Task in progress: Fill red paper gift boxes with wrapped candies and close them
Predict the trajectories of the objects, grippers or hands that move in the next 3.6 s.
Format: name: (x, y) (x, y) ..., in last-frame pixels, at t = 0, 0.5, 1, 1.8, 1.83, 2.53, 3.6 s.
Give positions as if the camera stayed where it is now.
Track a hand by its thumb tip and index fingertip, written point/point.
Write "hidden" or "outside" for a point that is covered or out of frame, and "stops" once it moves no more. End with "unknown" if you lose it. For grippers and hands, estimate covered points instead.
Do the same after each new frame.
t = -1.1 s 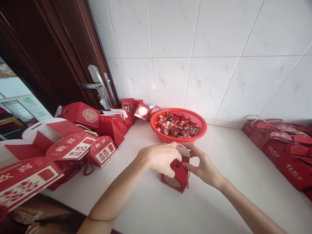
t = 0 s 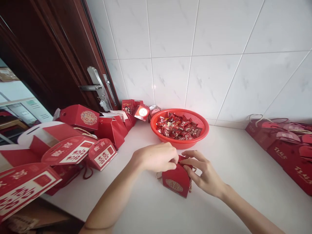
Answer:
red gift box with round gold emblem: (177, 177) (179, 176) (187, 174) (187, 173) (187, 174) (202, 175) (213, 165)
left hand: (173, 167)/(168, 175) (177, 170)/(178, 160) (188, 171)/(185, 159) (186, 139)/(186, 137) (187, 138)/(186, 137) (209, 158)/(210, 138) (212, 167)/(206, 147)
right hand: (186, 166)/(179, 166) (191, 159)/(198, 170) (201, 167)/(205, 166) (209, 148)/(207, 143) (210, 148)/(208, 143) (203, 149)/(203, 139) (221, 145)/(213, 134)

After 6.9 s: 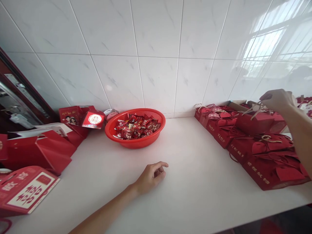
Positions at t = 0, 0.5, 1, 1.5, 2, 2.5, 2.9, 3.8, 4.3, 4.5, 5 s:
red gift box with white double-happiness label: outside outside outside outside (59, 167) (143, 163) (145, 172) (140, 172) (139, 170) (136, 168) (133, 159)
left hand: (166, 174)/(169, 170) (166, 176)/(169, 171) (155, 171)/(161, 171) outside (9, 173)/(13, 163) (140, 162)/(147, 159) (138, 155)/(144, 154) (127, 168)/(132, 163) (122, 176)/(135, 162) (131, 159)/(139, 153) (131, 127)/(137, 126)

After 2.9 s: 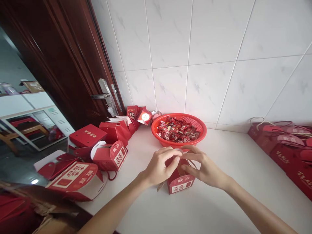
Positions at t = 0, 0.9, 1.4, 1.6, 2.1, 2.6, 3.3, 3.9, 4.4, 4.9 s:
red gift box with white double-happiness label: (179, 175) (175, 173) (174, 171) (174, 168) (173, 160) stops
handful of red wrapped candies: hidden hidden hidden hidden hidden hidden (187, 119) (194, 120) stops
left hand: (178, 157)/(183, 157) (167, 165)/(171, 162) (162, 170)/(173, 162) (171, 158)/(179, 155) (171, 127)/(176, 128) (182, 134)/(182, 127) (189, 123)/(187, 121) (180, 128)/(180, 127) (176, 128)/(177, 127) (180, 118)/(179, 117)
right hand: (182, 166)/(175, 161) (193, 163)/(195, 162) (190, 158)/(191, 157) (189, 143)/(189, 146) (189, 117)/(191, 120) (189, 120)/(190, 120) unknown

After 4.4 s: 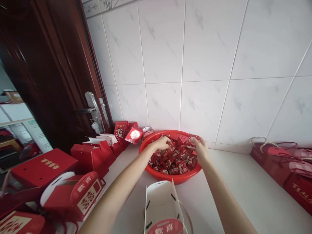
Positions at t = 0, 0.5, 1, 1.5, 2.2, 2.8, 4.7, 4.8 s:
left hand: (171, 150)/(171, 148) (176, 138)/(175, 137) (176, 138)/(174, 139) (165, 135)/(164, 134) (168, 147)/(163, 144) (170, 139)/(173, 136) (170, 144)/(166, 145) (172, 143)/(167, 144)

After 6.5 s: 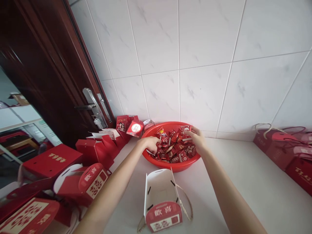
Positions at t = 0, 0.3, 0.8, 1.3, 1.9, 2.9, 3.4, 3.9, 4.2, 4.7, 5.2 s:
handful of red wrapped candies: (186, 131) (185, 132) (185, 132) (182, 134) (183, 133) (182, 134) (183, 134) (187, 131) (185, 133) (172, 150) (161, 170)
red wrapped candy with white lettering: hidden hidden hidden hidden hidden hidden hidden (173, 135) (170, 139) (159, 176) (161, 191)
left hand: (154, 153)/(160, 146) (158, 147)/(162, 141) (164, 143)/(163, 146) (173, 134)/(175, 136) (166, 151)/(168, 151) (173, 132)/(174, 134) (171, 132)/(175, 129) (173, 134)/(170, 133) (168, 138)/(167, 133) (161, 169)/(161, 166) (162, 179)/(164, 174)
right hand: (184, 131)/(184, 129) (184, 131)/(184, 130) (183, 131)/(184, 130) (179, 133)/(178, 133) (181, 132)/(182, 132) (181, 133)/(182, 132) (182, 131)/(184, 131) (188, 128)/(186, 127) (186, 130)/(185, 129) (171, 150)/(173, 147) (161, 171)/(163, 170)

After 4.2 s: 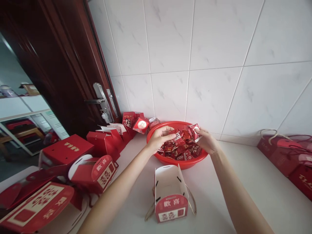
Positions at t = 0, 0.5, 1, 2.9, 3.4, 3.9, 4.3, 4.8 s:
red gift box with white double-happiness label: (171, 194) (171, 194) (171, 194) (168, 197) (171, 197) (168, 203) (169, 204) (172, 202)
handful of red wrapped candies: (193, 133) (184, 147) (174, 164) hidden hidden hidden hidden hidden
red wrapped candy with white lettering: (177, 137) (169, 170) (169, 184) hidden hidden hidden hidden hidden
left hand: (176, 136)/(175, 131) (171, 164)/(170, 161) (171, 173)/(172, 169) unknown
right hand: (194, 129)/(193, 128) (183, 146)/(184, 144) (175, 164)/(176, 163) (170, 178)/(157, 177) (183, 185)/(179, 192) (176, 195)/(168, 186) (175, 204)/(180, 221) (188, 184)/(185, 186)

